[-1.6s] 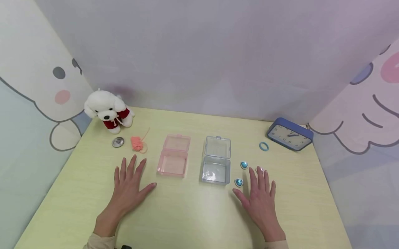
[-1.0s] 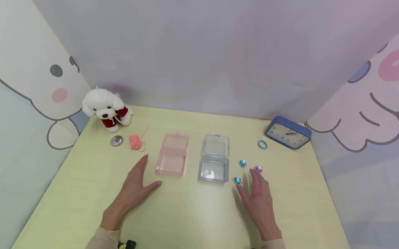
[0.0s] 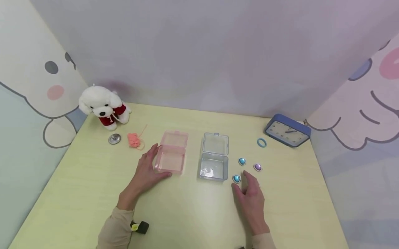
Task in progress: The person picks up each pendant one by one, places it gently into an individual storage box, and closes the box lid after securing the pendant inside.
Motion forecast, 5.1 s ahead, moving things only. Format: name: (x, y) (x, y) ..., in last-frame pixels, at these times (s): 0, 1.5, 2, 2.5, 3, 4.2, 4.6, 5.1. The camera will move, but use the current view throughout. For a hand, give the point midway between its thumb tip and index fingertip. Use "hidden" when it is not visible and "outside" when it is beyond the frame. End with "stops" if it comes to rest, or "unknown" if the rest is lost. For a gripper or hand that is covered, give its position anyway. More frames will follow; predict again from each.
blue heart gem pendant: (236, 178) (237, 177) (238, 178) (238, 174) (227, 165) (187, 158) (175, 158) (170, 153)
right hand: (241, 180) (239, 179) (240, 179) (240, 177) (229, 167) (186, 160) (174, 159) (168, 154)

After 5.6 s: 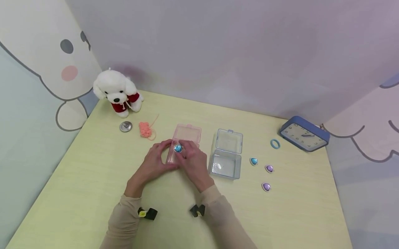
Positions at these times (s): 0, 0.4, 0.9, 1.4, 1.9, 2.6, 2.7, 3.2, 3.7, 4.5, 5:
right hand: (176, 148) (175, 150) (175, 150) (175, 150) (175, 150) (215, 148) (225, 147) (255, 156) (258, 162) stops

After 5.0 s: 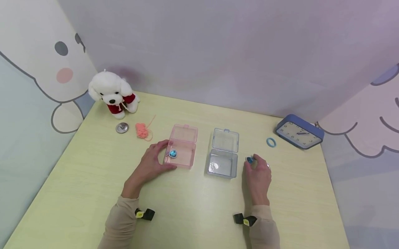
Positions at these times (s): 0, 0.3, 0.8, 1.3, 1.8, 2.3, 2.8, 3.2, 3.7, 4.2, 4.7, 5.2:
blue heart gem pendant: (250, 160) (250, 159) (250, 159) (251, 157) (244, 152) (227, 149) (206, 148) (193, 148) (186, 149) (183, 150) stops
right hand: (253, 161) (253, 161) (253, 159) (253, 157) (247, 152) (228, 149) (206, 148) (192, 149) (184, 149) (181, 150) stops

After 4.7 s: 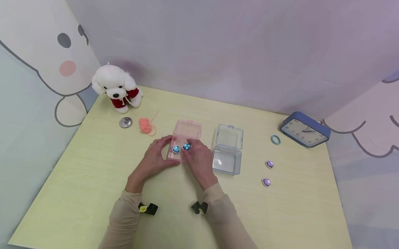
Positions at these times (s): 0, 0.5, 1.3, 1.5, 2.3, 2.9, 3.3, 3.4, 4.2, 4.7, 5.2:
left hand: (175, 150) (175, 150) (175, 150) (175, 150) (175, 150) (174, 151) (178, 150) (184, 151) (228, 164) (226, 163) (221, 160)
right hand: (184, 147) (184, 147) (184, 147) (184, 147) (211, 144) (238, 155) (249, 161) (249, 162) (251, 164) (260, 168) (272, 178)

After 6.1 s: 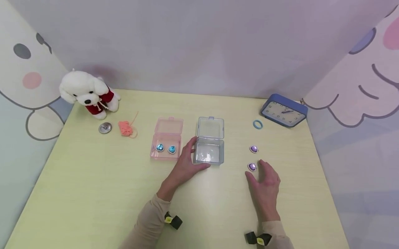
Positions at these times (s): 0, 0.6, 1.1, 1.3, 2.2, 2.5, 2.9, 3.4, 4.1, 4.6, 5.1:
purple heart gem pendant: (252, 167) (252, 166) (251, 166) (250, 163) (239, 153) (233, 150) (224, 146) (210, 143) (202, 145) stops
right hand: (256, 169) (256, 169) (254, 168) (253, 166) (241, 154) (235, 151) (226, 147) (211, 145) (202, 146) stops

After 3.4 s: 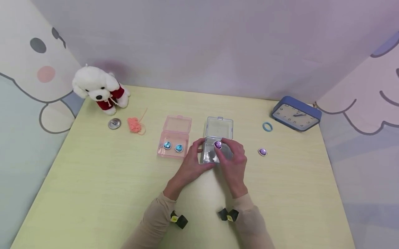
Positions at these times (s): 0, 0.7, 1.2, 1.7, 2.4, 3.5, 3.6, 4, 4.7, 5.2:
purple heart gem pendant: (218, 144) (210, 145) (210, 146) (209, 147) (209, 147) (208, 152) stops
right hand: (219, 146) (210, 146) (211, 147) (210, 148) (210, 148) (217, 145) (222, 145) (244, 147) (263, 154) (265, 152)

